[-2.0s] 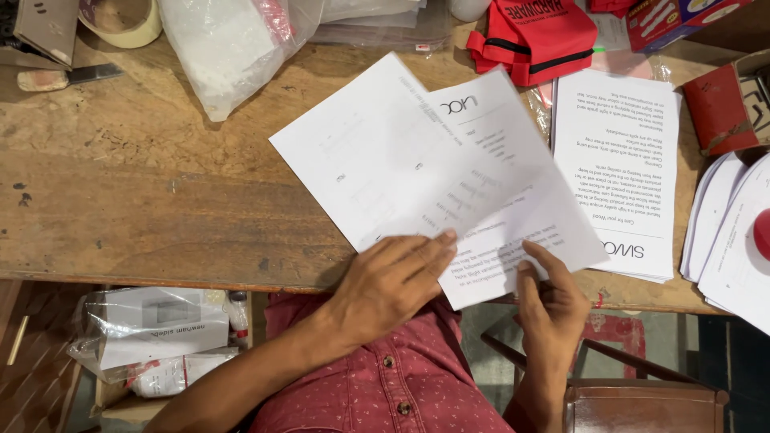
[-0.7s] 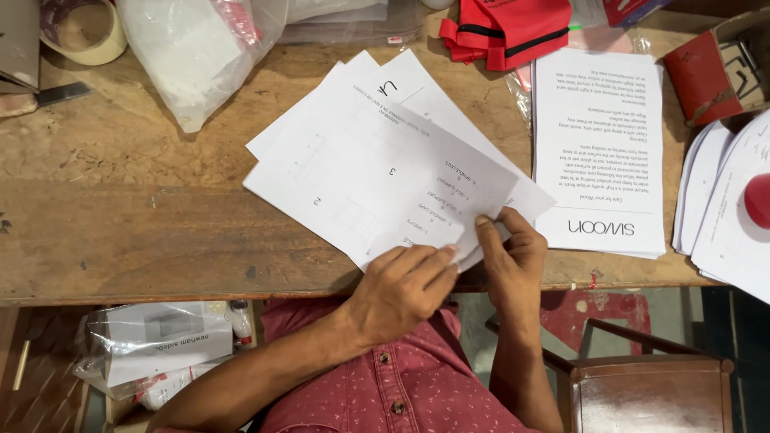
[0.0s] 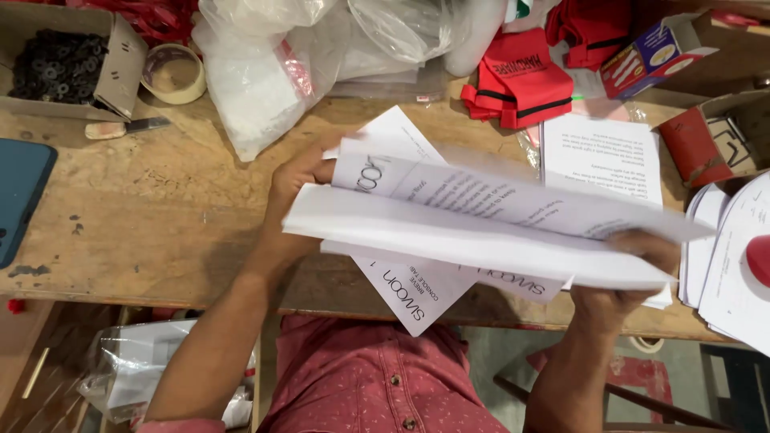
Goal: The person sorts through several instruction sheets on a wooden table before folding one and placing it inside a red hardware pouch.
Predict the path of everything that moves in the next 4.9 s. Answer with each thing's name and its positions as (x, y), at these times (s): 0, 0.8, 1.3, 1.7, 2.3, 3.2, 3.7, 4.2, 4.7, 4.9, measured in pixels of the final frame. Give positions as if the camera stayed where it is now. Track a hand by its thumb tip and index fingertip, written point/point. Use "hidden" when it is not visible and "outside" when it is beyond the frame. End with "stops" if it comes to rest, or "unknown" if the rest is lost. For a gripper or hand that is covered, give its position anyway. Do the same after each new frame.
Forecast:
set of white instruction sheets: (481, 223) (477, 178) (475, 175) (433, 197) (414, 218) (420, 198) (379, 219) stops
left hand: (376, 196)/(336, 137) (366, 183)/(335, 172) (391, 206)/(365, 193) (335, 165)/(320, 136) (317, 195)/(317, 170) (320, 189)/(317, 169) (326, 194)/(317, 166) (327, 194)/(321, 172) (327, 188)/(328, 166) (330, 189)/(332, 174)
right hand: (575, 244)/(638, 219) (523, 187)/(548, 161) (513, 197)/(543, 171) (529, 193)/(542, 174) (501, 214)/(524, 194) (486, 220)/(488, 196) (432, 275)/(395, 245) (409, 302)/(390, 257) (377, 199)/(386, 150) (383, 186)/(393, 148)

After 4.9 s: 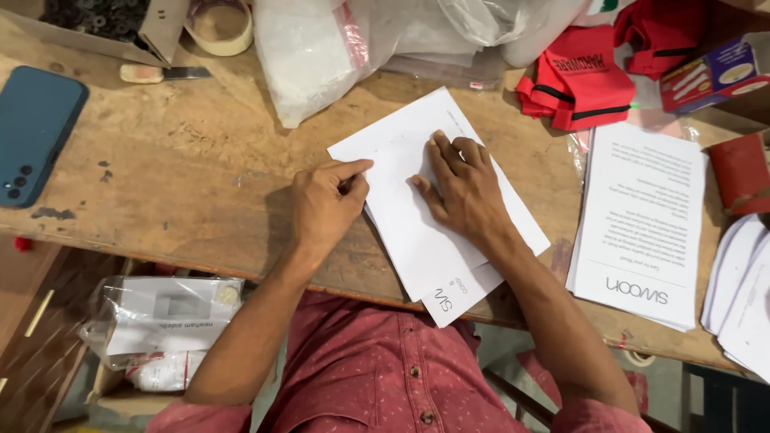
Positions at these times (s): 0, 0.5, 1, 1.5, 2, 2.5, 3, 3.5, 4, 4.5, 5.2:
set of white instruction sheets: (415, 216) (419, 208) (425, 203) (435, 164) (398, 201) (398, 195) (392, 194) (400, 195) (396, 189) (395, 200) (405, 208)
left hand: (363, 175)/(367, 158) (374, 173)/(366, 157) (390, 144)/(390, 122) (447, 273)/(441, 224) (409, 292)/(406, 258) (415, 287)/(412, 246) (416, 284)/(413, 250) (432, 285)/(417, 256) (438, 230)/(442, 192) (386, 170)/(384, 133) (387, 168)/(385, 135)
right hand: (417, 178)/(434, 139) (468, 247)/(471, 221) (477, 208)/(474, 200) (460, 206)/(470, 212) (463, 229)/(434, 193) (455, 233)/(420, 207) (453, 234)/(415, 210) (466, 221)/(461, 185) (469, 240)/(458, 215) (425, 201)/(417, 182) (425, 214)/(448, 193)

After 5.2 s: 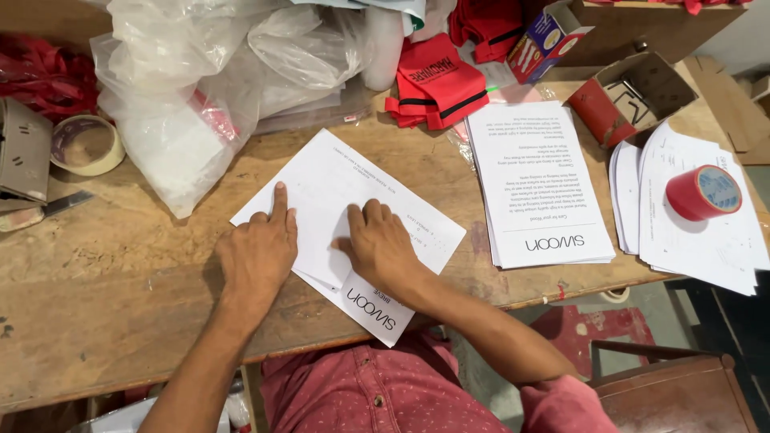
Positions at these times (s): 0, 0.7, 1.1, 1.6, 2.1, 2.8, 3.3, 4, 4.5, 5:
set of white instruction sheets: (322, 241) (312, 217) (243, 200) (423, 173) (388, 199) (431, 184) (397, 283) (396, 275) (381, 292) (378, 286)
red hardware zip pouch: (442, 79) (429, 79) (331, 199) (301, 203) (329, 197) (340, 214) (329, 206) (328, 203) (322, 205) (337, 202)
left hand: (292, 212)/(281, 185) (267, 202)/(260, 199) (191, 219)/(195, 220) (370, 223)/(358, 202) (370, 232)/(370, 221) (336, 276)/(338, 248) (340, 253)/(338, 254) (349, 250)/(345, 250) (367, 230)/(361, 232) (363, 247)/(368, 233)
right hand: (341, 239)/(356, 213) (450, 102)/(457, 96) (341, 251)/(332, 230) (428, 203)/(450, 150) (389, 232)/(383, 231) (428, 214)/(443, 192) (412, 301)/(428, 252) (405, 299)/(427, 248) (399, 290)/(399, 253) (399, 282)/(406, 251)

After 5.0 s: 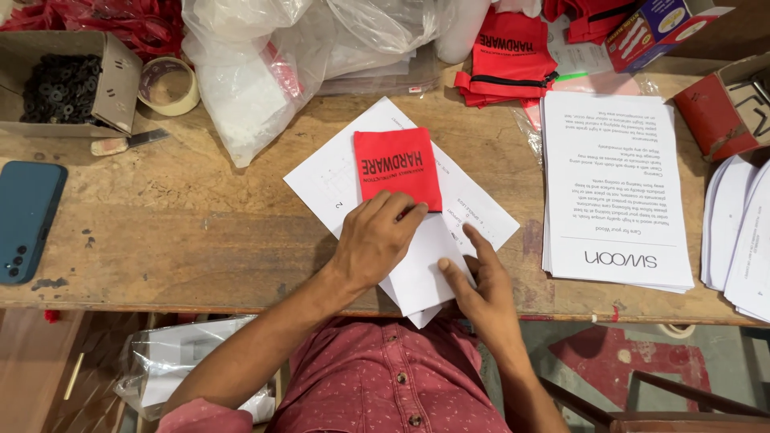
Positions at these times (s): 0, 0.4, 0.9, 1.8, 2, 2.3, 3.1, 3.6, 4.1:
set of white instruction sheets: (423, 262) (435, 252) (451, 249) (452, 238) (448, 239) (466, 242) hidden hidden hidden
red hardware zip pouch: (397, 171) (409, 162) (408, 171) (386, 155) (390, 153) (419, 176) (419, 172) (396, 176) (312, 183)
left hand: (415, 221)/(423, 207) (420, 224)/(416, 188) (414, 218)/(402, 189) (432, 223)/(436, 193) (431, 218)/(430, 198) (454, 247)/(453, 230) (440, 238)/(439, 216) (397, 221)/(396, 206) (322, 228)/(307, 205)
right hand: (446, 262)/(457, 232) (458, 258)/(450, 254) (466, 239)/(460, 242) (461, 264)/(460, 261) (454, 267)/(455, 267) (455, 262)/(462, 254) (450, 245)/(454, 237) (427, 249)/(437, 235) (426, 248)/(434, 223)

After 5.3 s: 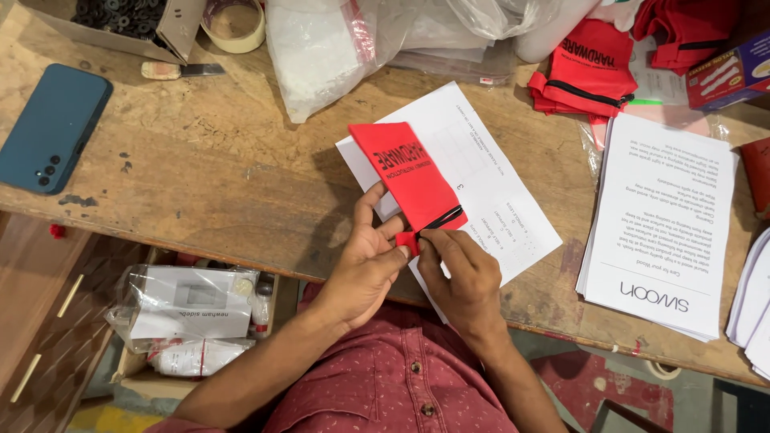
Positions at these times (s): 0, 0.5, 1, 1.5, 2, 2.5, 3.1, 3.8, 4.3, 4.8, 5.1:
red hardware zip pouch: (407, 178) (410, 193) (394, 193) (396, 201) (232, 163) (217, 167) stops
left hand: (408, 251)/(388, 182) (389, 271)/(402, 242) (363, 263)/(377, 237) (386, 250)/(388, 223) (240, 217)/(226, 184) (412, 309)/(429, 264) (412, 317)/(424, 262) (414, 317)/(426, 261) (416, 317)/(426, 259) (420, 312)/(427, 259) (420, 312)/(427, 260)
right hand: (426, 242)/(428, 229) (480, 211)/(475, 213) (538, 206)/(531, 211) (433, 242)/(439, 234) (436, 240)/(440, 226) (459, 330)/(451, 277) (457, 324)/(447, 289) (454, 321)/(446, 288) (459, 315)/(452, 283) (455, 319)/(448, 288) (453, 326)/(446, 291)

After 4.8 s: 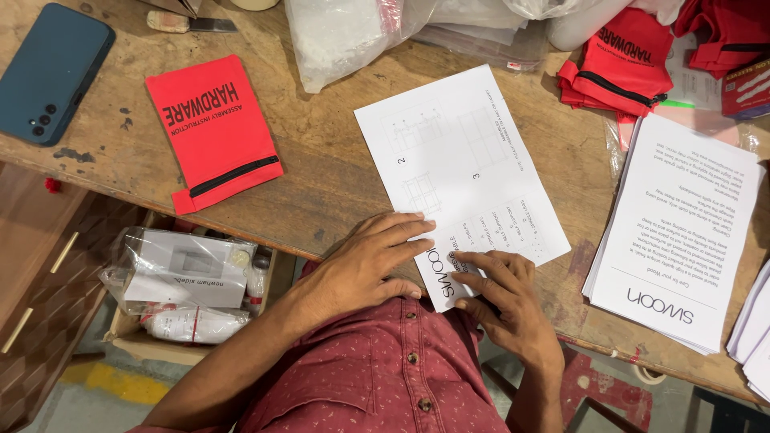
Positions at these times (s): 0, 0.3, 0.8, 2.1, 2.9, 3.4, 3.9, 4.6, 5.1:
left hand: (419, 300)/(430, 247) (420, 300)/(431, 247) (424, 300)/(433, 247) (428, 280)/(433, 260) (438, 255)/(434, 244) (437, 248)/(433, 240) stops
right hand: (454, 309)/(450, 278) (451, 317)/(447, 281) (453, 314)/(451, 278) (462, 307)/(458, 276) (499, 282)/(512, 255) outside (621, 312)/(651, 266) (635, 301)/(667, 276) (644, 312)/(686, 282)

